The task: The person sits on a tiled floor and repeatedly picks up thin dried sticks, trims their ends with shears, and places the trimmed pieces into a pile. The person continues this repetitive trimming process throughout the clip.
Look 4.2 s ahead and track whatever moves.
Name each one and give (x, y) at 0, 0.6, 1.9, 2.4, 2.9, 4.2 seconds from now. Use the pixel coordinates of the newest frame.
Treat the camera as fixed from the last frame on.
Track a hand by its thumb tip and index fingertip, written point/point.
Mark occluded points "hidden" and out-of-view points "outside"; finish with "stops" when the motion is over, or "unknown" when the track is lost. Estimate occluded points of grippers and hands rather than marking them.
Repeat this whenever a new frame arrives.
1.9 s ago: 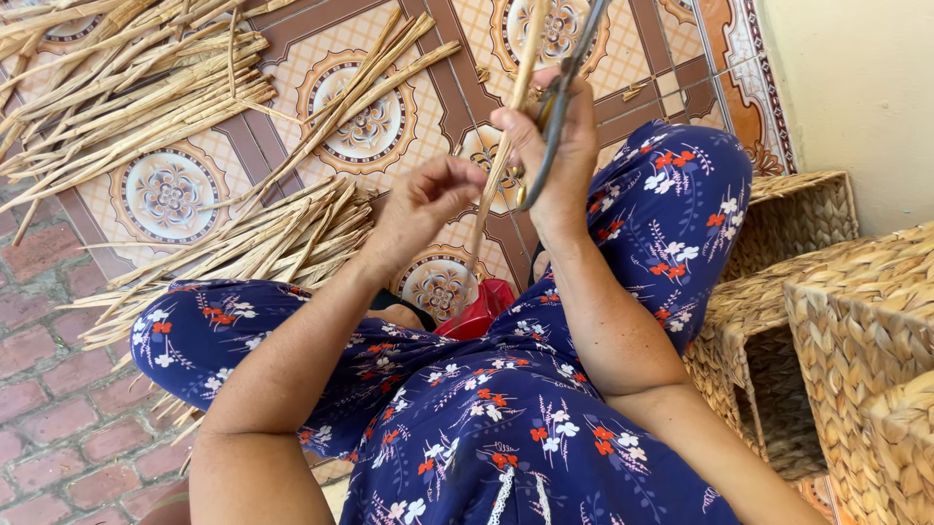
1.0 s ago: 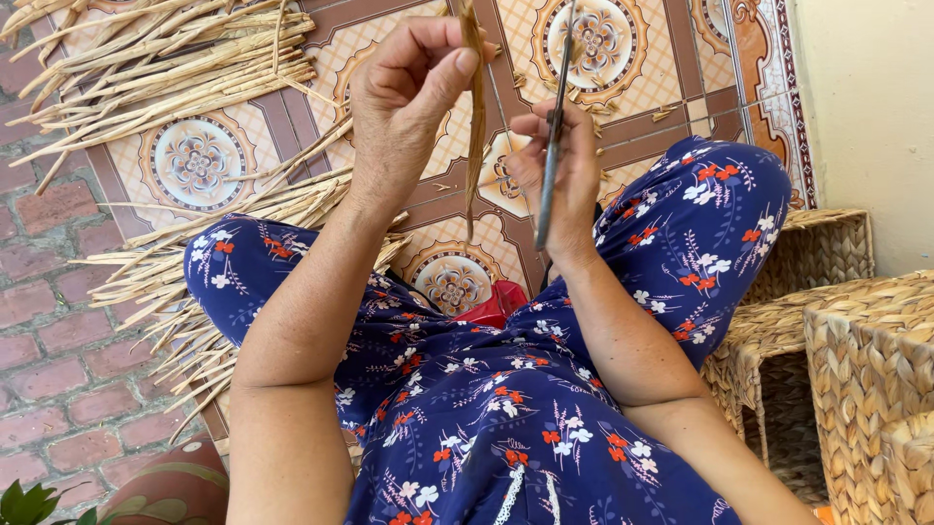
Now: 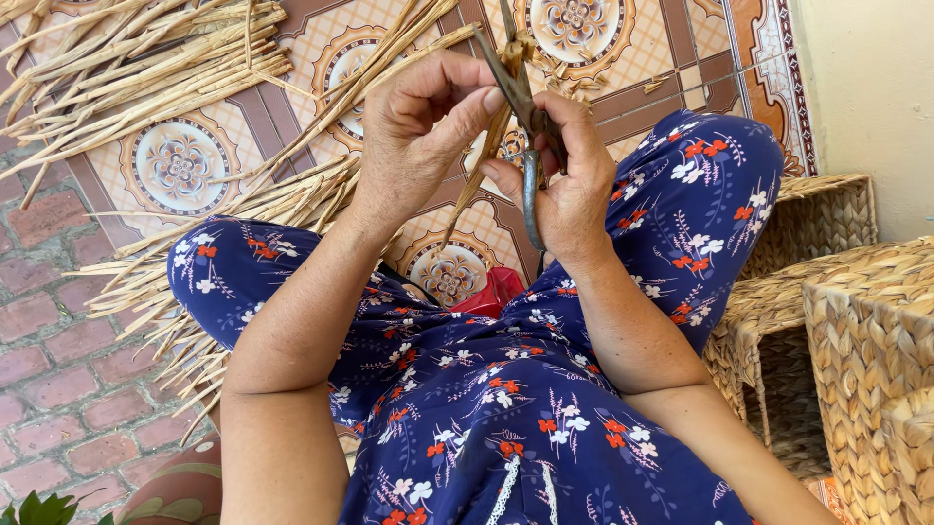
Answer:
metal shears: (527, 117) (531, 119) (598, 80) (579, 73) (593, 59) (535, 123)
tapered dried stick: hidden hidden (348, 90) (366, 88) (470, 36) (473, 137)
left hand: (494, 99)/(497, 83) (499, 93)/(502, 77) (342, 126)/(327, 106) (353, 117)/(336, 85) (466, 55)/(463, 56) (455, 91)/(456, 73)
right hand: (477, 163)/(536, 101) (487, 162)/(531, 96) (556, 117)/(569, 84) (554, 96)/(551, 84) (541, 98)/(564, 69) (483, 176)/(525, 97)

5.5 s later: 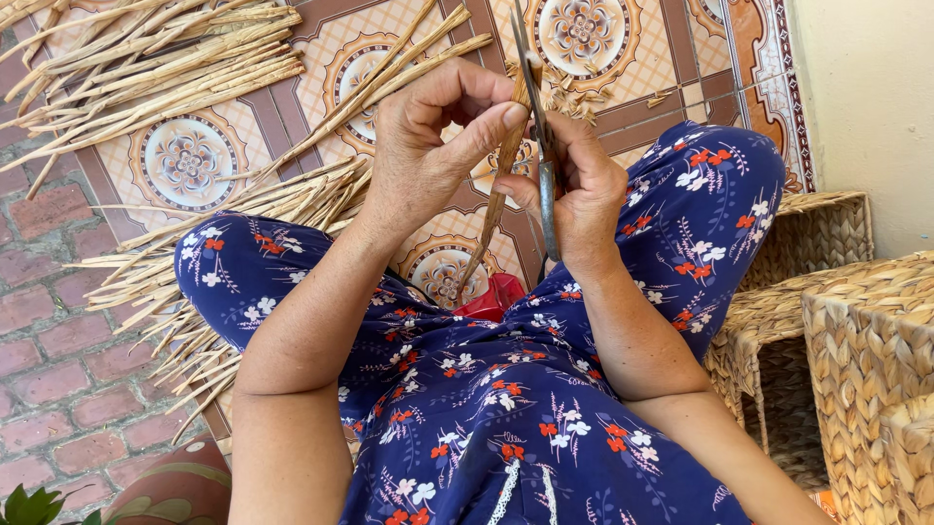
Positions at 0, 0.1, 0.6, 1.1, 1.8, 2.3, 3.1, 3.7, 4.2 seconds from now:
metal shears: (541, 128) (541, 129) (597, 118) (613, 113) (602, 70) (596, 71) (639, 70) (497, 124) (492, 141)
tapered dried stick: (501, 175) (499, 176) (398, 117) (107, 174) hidden hidden hidden hidden hidden
wide dried stick: (376, 92) (376, 92) (376, 92) (376, 92) (370, 82) (400, 83) (550, 112) (476, 134) (476, 142)
left hand: (513, 118)/(510, 100) (512, 115)/(509, 98) (303, 35)/(300, 50) (268, 113)/(257, 113) (372, 115)/(364, 97) (383, 106)/(372, 106) (481, 164)/(491, 164) (469, 74)/(477, 27) (481, 87)/(471, 69)
right hand: (493, 185)/(537, 116) (492, 183)/(536, 115) (543, 144)/(575, 112) (563, 140)/(588, 112) (582, 93)/(569, 83) (572, 95)/(564, 87) (567, 110)/(596, 77) (461, 171)/(482, 120) (457, 171)/(477, 122)

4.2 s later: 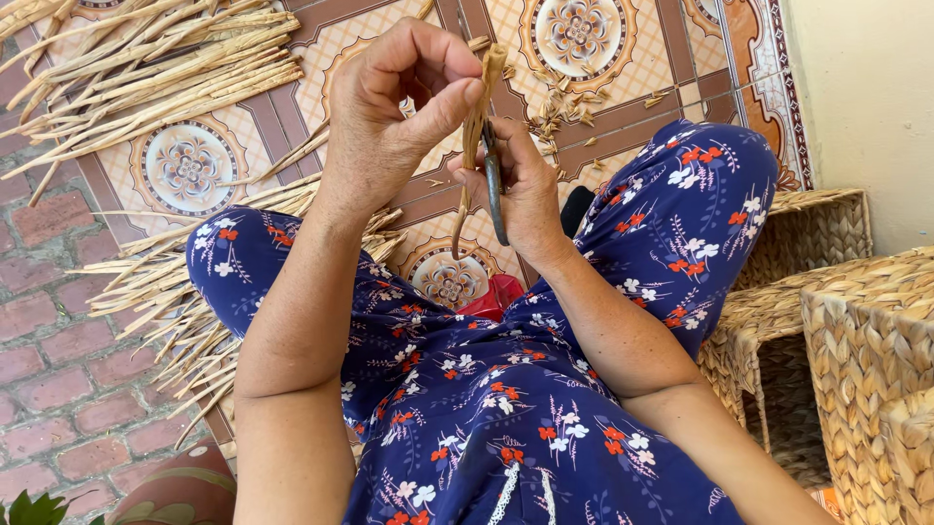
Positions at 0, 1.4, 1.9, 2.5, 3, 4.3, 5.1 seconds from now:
metal shears: (489, 143) (600, 85) (647, 105) (642, 107) (692, 82) (706, 112) (656, 140)
wide dried stick: (471, 143) (481, 170) (538, 184) (534, 195) (557, 195) (538, 190) (561, 154)
left hand: (477, 89)/(466, 71) (506, 126)/(485, 109) (552, 147)/(543, 134) (538, 150)/(527, 139) (574, 171)/(557, 157) (552, 158)/(544, 148) (551, 155)/(546, 138)
right hand: (455, 172)/(474, 124) (538, 126)/(574, 85) (565, 143)/(613, 95) (560, 143)/(607, 104) (603, 141)/(636, 96) (599, 138)/(660, 96) (568, 144)/(632, 112)

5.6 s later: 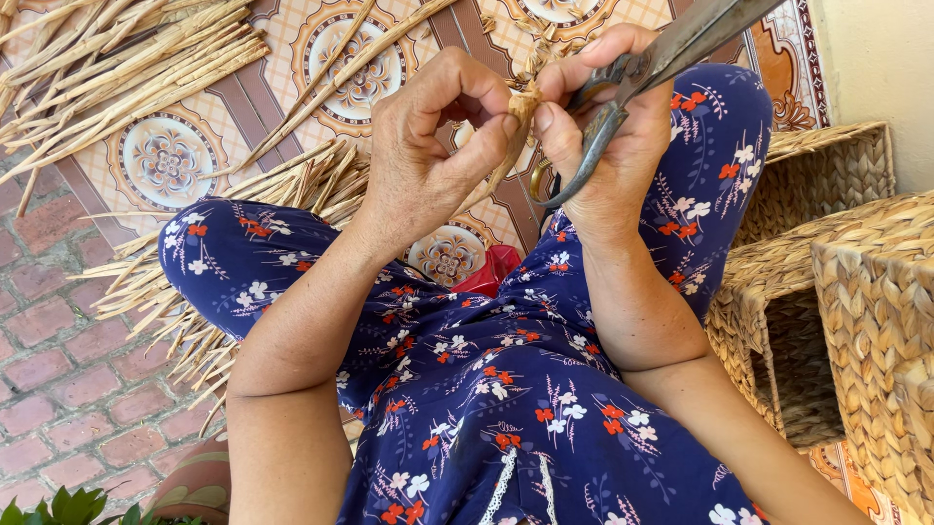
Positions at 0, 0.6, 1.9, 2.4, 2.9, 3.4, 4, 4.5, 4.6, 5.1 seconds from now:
metal shears: (636, 73) (646, 66) (500, 97) (504, 94) (618, 49) (649, 23) (582, 6) (584, 2) outside outside
wide dried stick: (506, 153) (499, 167) (473, 125) (477, 131) (371, 101) (56, 233) hidden hidden hidden hidden
thick dried stick: (350, 69) (350, 69) (350, 69) (350, 69) (350, 69) (350, 69) (302, 21) (346, 0) outside (572, 28)
left hand: (510, 118)/(497, 114) (524, 119)/(515, 89) (449, 62)/(446, 63) (464, 63)/(459, 48) (27, 83)/(33, 87) (237, 170)/(219, 161) (360, 102)/(343, 72) (366, 89)/(358, 81) (388, 67)/(383, 64) (468, 142)/(478, 140)
right hand: (539, 103)/(597, 64) (542, 105)/(602, 50) (450, 154)/(501, 83) (459, 150)/(495, 82) (569, 78)/(581, 50) (620, 69)/(625, 27) (554, 43)/(550, 39) (553, 38)/(551, 25) (553, 36)/(560, 17) (613, 28)/outside

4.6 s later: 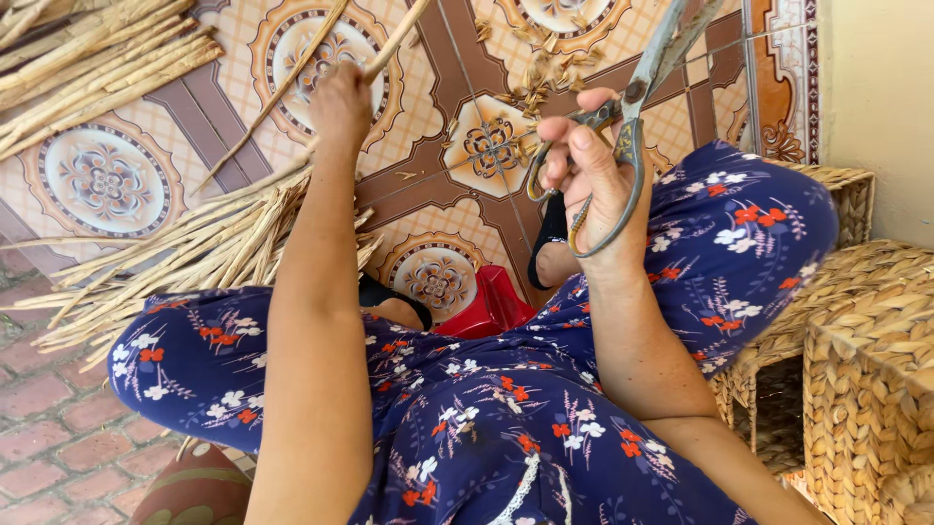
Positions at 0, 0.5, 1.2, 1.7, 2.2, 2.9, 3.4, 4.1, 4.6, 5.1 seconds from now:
metal shears: (635, 93) (771, 121) (573, 241) (556, 253) (530, 258) (522, 251) (521, 247) (586, 224) (619, 197) (561, 127)
thick dried stick: (371, 73) (648, 225) (519, 317) (518, 310) (505, 338) (508, 341) (497, 338) (341, 289) outside hidden
left hand: (368, 75)/(361, 71) (478, 213)/(488, 208) (532, 296)/(504, 262) (514, 284)/(505, 260) (478, 262)/(471, 249) (474, 255)/(469, 245) (471, 246)/(465, 234) outside (199, 143)/(202, 134) (308, 133)/(284, 109)
right hand: (587, 132)/(591, 98) (667, 160)/(704, 103) (491, 276)/(549, 236) (489, 298)/(544, 232) (466, 322)/(533, 238) (467, 316)/(520, 237) (474, 303)/(519, 232) (522, 281)/(549, 211) (588, 244)/(582, 183) (530, 170)/(525, 145)

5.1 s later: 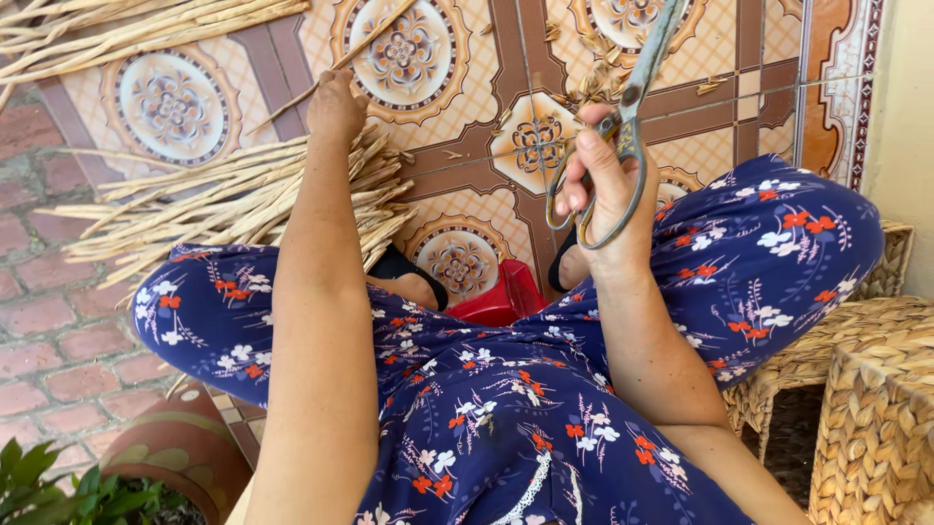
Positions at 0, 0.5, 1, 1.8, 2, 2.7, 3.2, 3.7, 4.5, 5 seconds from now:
metal shears: (629, 99) (627, 87) (677, 95) (506, 198) (584, 168) (577, 189) (572, 187) (573, 188) (688, 153) (707, 158)
thin dried stick: (344, 61) (422, 38) (596, 91) (463, 432) (490, 334) (591, 274) (579, 281) (569, 291) hidden hidden
left hand: (369, 97)/(351, 71) (382, 86)/(373, 70) (552, 127)/(536, 121) (428, 60)/(449, 31) (476, 119)/(476, 62) (540, 182)/(545, 152) (540, 181)/(536, 163) (543, 171)/(541, 150) unknown
right hand: (591, 136)/(589, 115) (589, 118)/(587, 99) (616, 107)/(644, 81) (471, 246)/(490, 172) (518, 219)/(562, 146) (517, 237)/(585, 158) (515, 232)/(583, 168) (519, 225)/(578, 171) (636, 178)/(653, 136) (703, 131)/(685, 161)

